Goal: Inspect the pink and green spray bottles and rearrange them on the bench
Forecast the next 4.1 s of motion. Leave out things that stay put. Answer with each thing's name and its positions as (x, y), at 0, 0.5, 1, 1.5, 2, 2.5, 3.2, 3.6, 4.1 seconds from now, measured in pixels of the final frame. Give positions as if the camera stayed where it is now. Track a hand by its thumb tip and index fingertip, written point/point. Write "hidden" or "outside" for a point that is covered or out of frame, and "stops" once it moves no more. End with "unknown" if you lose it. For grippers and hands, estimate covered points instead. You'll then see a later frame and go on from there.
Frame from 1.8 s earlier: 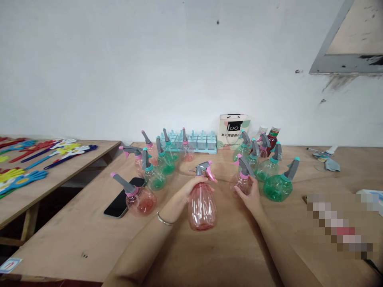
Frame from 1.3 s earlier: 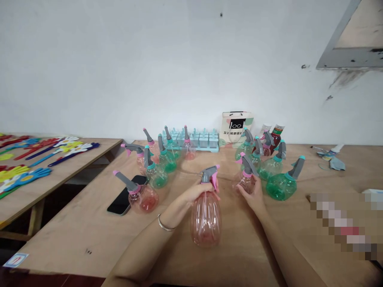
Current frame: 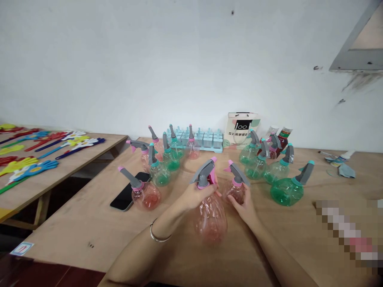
pink spray bottle: (209, 210) (190, 166) (191, 160) (192, 163) stops
pink spray bottle: (236, 188) (232, 190) (232, 190) (229, 189) (214, 189) (211, 193) (198, 219) (203, 233) (206, 233)
green spray bottle: (256, 165) (256, 165) (256, 165) (256, 165) (256, 165) (259, 165) (236, 192) stops
left hand: (221, 187)/(217, 187) (196, 155)/(192, 148) (194, 148)/(184, 140) (220, 188)/(202, 163) (223, 188)/(211, 168) (220, 191)/(211, 170) (195, 201)/(215, 186) (203, 204)/(217, 203) (201, 210)/(218, 203)
right hand: (229, 195)/(238, 182) (227, 198)/(235, 184) (227, 198)/(234, 184) (224, 197)/(232, 181) (227, 198)/(224, 184) (248, 169)/(268, 163) (234, 200)/(243, 183) stops

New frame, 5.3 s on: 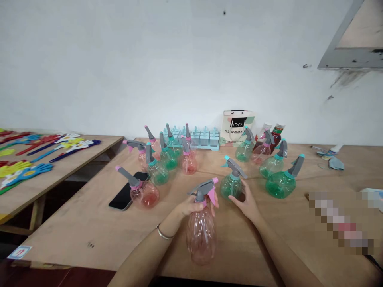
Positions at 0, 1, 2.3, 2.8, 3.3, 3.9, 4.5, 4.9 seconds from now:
pink spray bottle: (201, 228) (174, 176) (180, 173) stops
green spray bottle: (232, 183) (231, 183) (216, 186) (215, 194) (206, 200) (211, 220) (213, 222) (212, 223)
dark green spray bottle: (281, 182) (281, 182) (281, 182) (282, 180) (246, 184) (244, 186) stops
left hand: (201, 207)/(219, 199) (179, 170)/(158, 162) (223, 194)/(205, 165) (217, 193)/(212, 170) (202, 177)/(206, 170) (207, 195)/(218, 188) (209, 195)/(214, 189) (209, 197)/(214, 189)
right hand: (230, 195)/(238, 178) (230, 195)/(238, 179) (225, 204)/(224, 186) (271, 179)/(295, 175) (240, 190)/(250, 178) (238, 192)/(249, 178) stops

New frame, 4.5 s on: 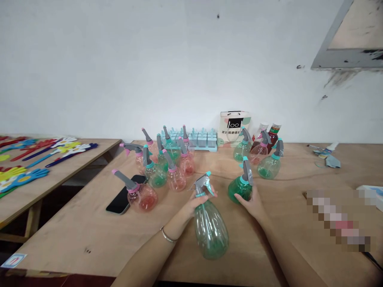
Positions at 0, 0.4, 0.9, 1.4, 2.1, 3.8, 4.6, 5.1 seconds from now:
green spray bottle: (210, 223) (209, 225) (212, 222) (189, 205) (170, 193) stops
dark green spray bottle: (241, 187) (240, 187) (240, 186) (240, 187) (240, 187) (211, 211) (223, 216) (223, 217)
green spray bottle: (269, 164) (269, 164) (269, 164) (269, 164) (269, 164) (247, 173) (243, 174) (243, 175)
left hand: (207, 197)/(212, 190) (206, 198)/(212, 190) (209, 203)/(213, 191) (195, 196)/(187, 180) (173, 182)/(147, 176) (210, 191)/(221, 178) (224, 188)/(230, 181) (226, 189)/(229, 185)
right hand: (235, 193)/(245, 178) (235, 193)/(246, 179) (235, 193)/(246, 179) (235, 193)/(245, 178) (235, 193)/(244, 178) (239, 181)/(252, 170) (236, 184)/(247, 171) (236, 184)/(247, 171)

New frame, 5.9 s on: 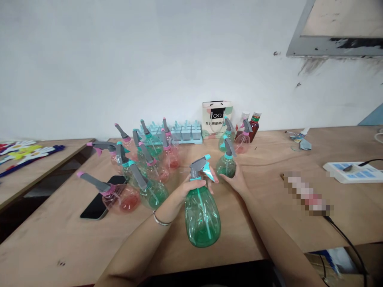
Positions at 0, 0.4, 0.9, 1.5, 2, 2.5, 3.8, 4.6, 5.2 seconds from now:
dark green spray bottle: (202, 210) (201, 179) (193, 145) (189, 137) (185, 135) stops
green spray bottle: (226, 163) (228, 162) (227, 164) (224, 164) (217, 167) (198, 180) (192, 195) (196, 203) (197, 200)
pink spray bottle: (242, 140) (242, 140) (242, 140) (242, 140) (242, 140) (242, 140) (241, 145) (225, 165) (224, 166)
left hand: (206, 183)/(213, 176) (206, 165)/(203, 155) (195, 136)/(186, 127) (192, 136)/(180, 130) (221, 170)/(211, 146) (205, 171)/(202, 157) (181, 168)/(200, 164) (185, 167)/(202, 169) (186, 168)/(205, 166)
right hand: (221, 174)/(231, 159) (222, 172)/(234, 159) (221, 173)/(233, 159) (218, 174)/(230, 160) (211, 180)/(222, 163) (214, 179)/(211, 170) (234, 151)/(246, 146) (221, 175)/(229, 161) (220, 177)/(227, 162)

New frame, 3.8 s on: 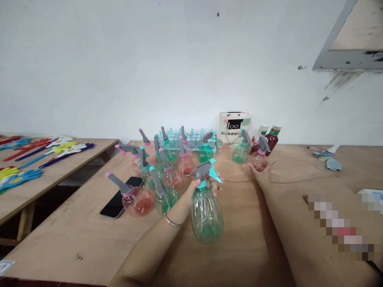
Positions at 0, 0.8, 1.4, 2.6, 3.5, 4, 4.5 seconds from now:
green spray bottle: (207, 209) (210, 218) (211, 216) (207, 163) stops
pink spray bottle: (259, 159) (241, 179) (240, 180) (239, 181) (234, 191) (222, 201) (215, 208)
green spray bottle: (241, 150) (241, 150) (241, 150) (241, 150) (241, 150) (242, 151) (241, 160)
left hand: (198, 179)/(216, 176) (203, 179)/(219, 182) (204, 181)/(222, 179) (213, 153)/(194, 143) (239, 192)/(220, 168) (225, 203)/(218, 176) (222, 201)/(221, 181)
right hand: (249, 165)/(263, 160) (235, 190)/(244, 174) (234, 191)/(242, 176) (232, 192)/(242, 177) (237, 208)/(231, 186) (239, 157)/(255, 152) unknown

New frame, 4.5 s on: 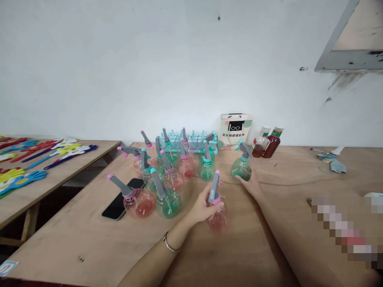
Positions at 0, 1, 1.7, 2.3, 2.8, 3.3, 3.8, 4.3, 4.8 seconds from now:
pink spray bottle: (216, 210) (202, 232) (207, 229) (209, 230) (209, 226) (202, 190) (201, 187) (202, 187) (203, 185)
green spray bottle: (242, 162) (240, 188) stops
left hand: (224, 204)/(222, 183) (195, 197)/(213, 202) (200, 199)/(212, 202) (200, 202)/(212, 208) (207, 209)/(216, 199) (208, 183)/(197, 170) (208, 191)/(189, 174) (209, 196)/(195, 176) (210, 195)/(202, 180)

